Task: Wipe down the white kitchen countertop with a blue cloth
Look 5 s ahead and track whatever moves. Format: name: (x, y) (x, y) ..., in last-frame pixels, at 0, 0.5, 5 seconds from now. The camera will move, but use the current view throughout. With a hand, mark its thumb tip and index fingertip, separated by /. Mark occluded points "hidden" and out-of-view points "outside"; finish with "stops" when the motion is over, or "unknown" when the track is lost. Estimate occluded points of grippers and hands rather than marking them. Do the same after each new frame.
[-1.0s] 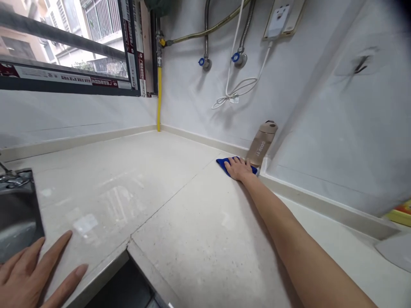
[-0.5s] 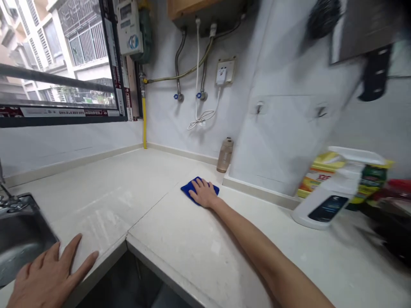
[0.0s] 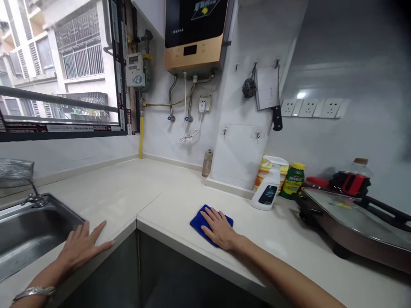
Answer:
blue cloth: (209, 224) (220, 250) outside
left hand: (111, 240)/(102, 223) (89, 263)/(90, 238) (84, 276)/(90, 241)
right hand: (202, 228)/(202, 214) (212, 280)/(209, 237) outside/(306, 295)

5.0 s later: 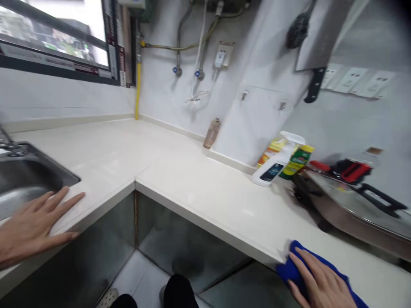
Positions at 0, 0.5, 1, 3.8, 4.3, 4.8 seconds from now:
blue cloth: (311, 274) (195, 210) (153, 177) (191, 156) (187, 144) (136, 142)
right hand: (288, 276)/(290, 254) (177, 218)/(175, 199) (140, 170)/(139, 168) (183, 164)/(188, 156) (174, 145)/(182, 143) (119, 150)/(128, 143)

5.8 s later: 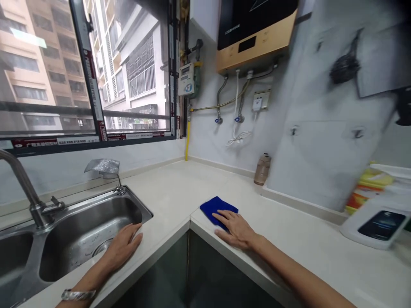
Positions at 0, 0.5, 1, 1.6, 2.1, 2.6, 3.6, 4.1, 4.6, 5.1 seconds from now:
blue cloth: (218, 210) (243, 226) (244, 226) (249, 226) (247, 225) (228, 218) (247, 225) (246, 225) (271, 231) (253, 229)
left hand: (141, 233)/(140, 226) (219, 232)/(220, 221) (221, 232)/(233, 219) (233, 231)/(238, 219) (228, 209)/(229, 205) (212, 201)/(207, 206) (222, 202)/(220, 206) (224, 204)/(223, 206) (272, 212)/(257, 202) (162, 234)/(155, 219)
right hand: (216, 231)/(213, 215) (280, 281)/(268, 281) (284, 244)/(274, 246) (273, 248)/(263, 242) (277, 242)/(265, 237) (280, 240)/(268, 238) (312, 228)/(298, 220) (302, 229)/(288, 225) (300, 230)/(287, 226) (253, 230)/(246, 217)

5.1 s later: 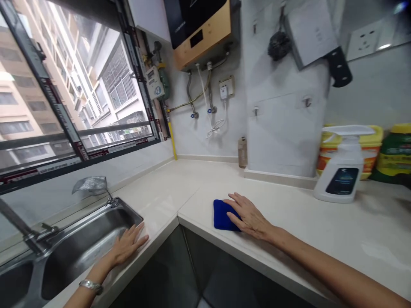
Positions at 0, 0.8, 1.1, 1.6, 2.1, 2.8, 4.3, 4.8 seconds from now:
blue cloth: (227, 215) (226, 205) (192, 200) (150, 202) (191, 188) (282, 214) (233, 173) (212, 194)
left hand: (147, 238)/(142, 225) (151, 257)/(146, 231) (151, 259)/(146, 231) (152, 260)/(147, 232) (150, 254)/(146, 230) (145, 246)/(143, 227) unknown
right hand: (228, 215)/(222, 205) (213, 206)/(215, 198) (180, 203)/(184, 196) (140, 207)/(143, 200) (182, 190)/(185, 185) (266, 214)/(263, 203) (224, 174)/(227, 171) (202, 197)/(204, 190)

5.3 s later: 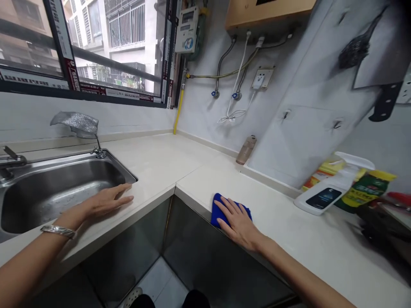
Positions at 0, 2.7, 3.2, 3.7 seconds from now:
blue cloth: (229, 214) outside (247, 271) (262, 293)
right hand: (218, 219)/(215, 202) outside/(287, 306) (250, 294)/(234, 273) outside/(246, 297)

